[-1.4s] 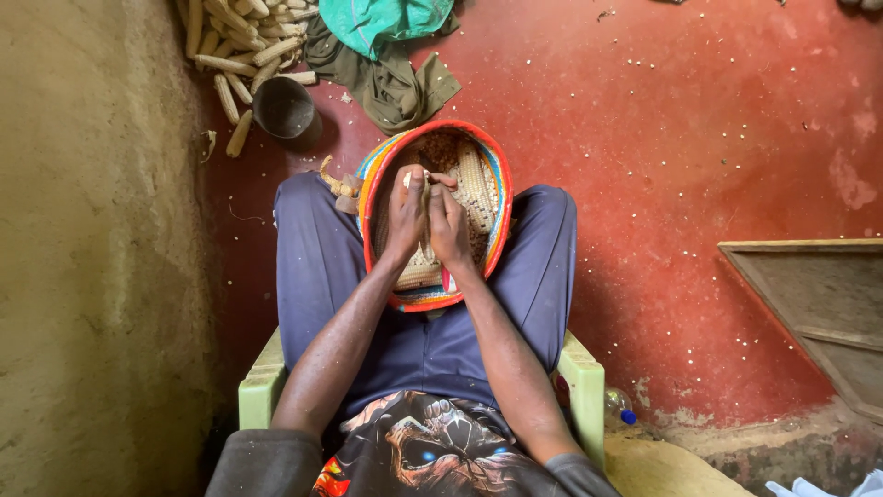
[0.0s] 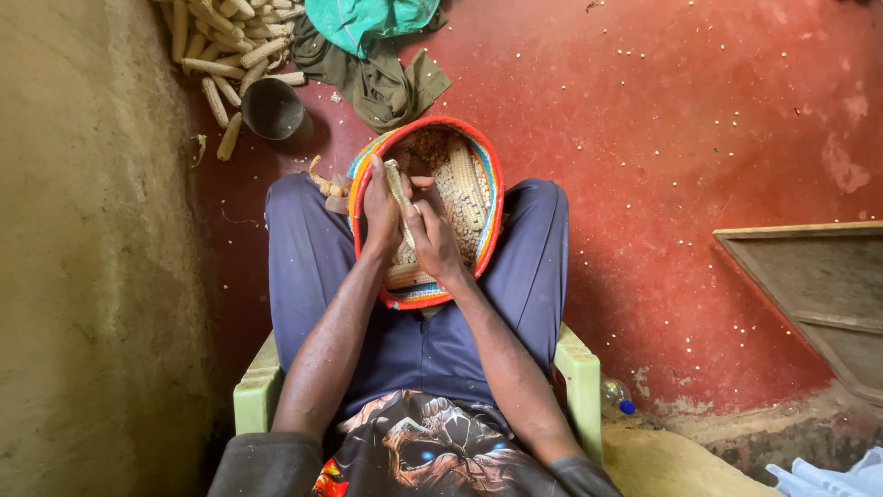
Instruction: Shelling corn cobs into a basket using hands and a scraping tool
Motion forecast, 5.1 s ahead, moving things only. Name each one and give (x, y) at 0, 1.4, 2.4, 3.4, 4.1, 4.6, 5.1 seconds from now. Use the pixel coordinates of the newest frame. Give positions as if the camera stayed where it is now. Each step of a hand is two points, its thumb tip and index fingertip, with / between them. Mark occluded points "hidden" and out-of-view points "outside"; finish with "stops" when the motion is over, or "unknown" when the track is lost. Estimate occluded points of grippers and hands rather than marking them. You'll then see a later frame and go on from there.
pale corn cob: (402, 202) (401, 202) (402, 212) (406, 207) (415, 222) stops
left hand: (375, 154)/(405, 172) (372, 154)/(399, 162) (380, 151)/(396, 169) (386, 157)/(406, 164) (405, 161)/(430, 175) (406, 170)/(423, 181) (412, 174)/(433, 185)
right hand: (410, 206)/(405, 215) (399, 223)/(412, 195) (416, 209)/(409, 219) (408, 205)/(401, 202) (409, 201)/(410, 190) (424, 198)/(409, 211) (405, 196)/(413, 186)

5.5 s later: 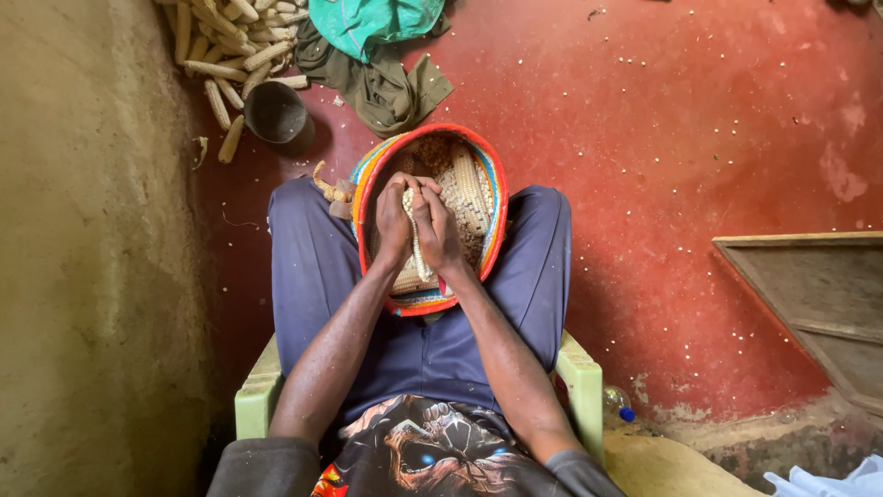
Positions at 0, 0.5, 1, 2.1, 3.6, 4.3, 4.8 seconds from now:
left hand: (406, 182)/(424, 195) (410, 182)/(429, 186) (402, 179)/(426, 189) (408, 180)/(430, 187) (393, 174)/(416, 192) (380, 169)/(408, 188) (399, 170)/(409, 197)
right hand: (419, 194)/(407, 200) (423, 189)/(408, 198) (427, 188)/(415, 181) (433, 190)/(420, 178) (427, 204)/(417, 191) (418, 202)/(411, 211) (423, 194)/(407, 199)

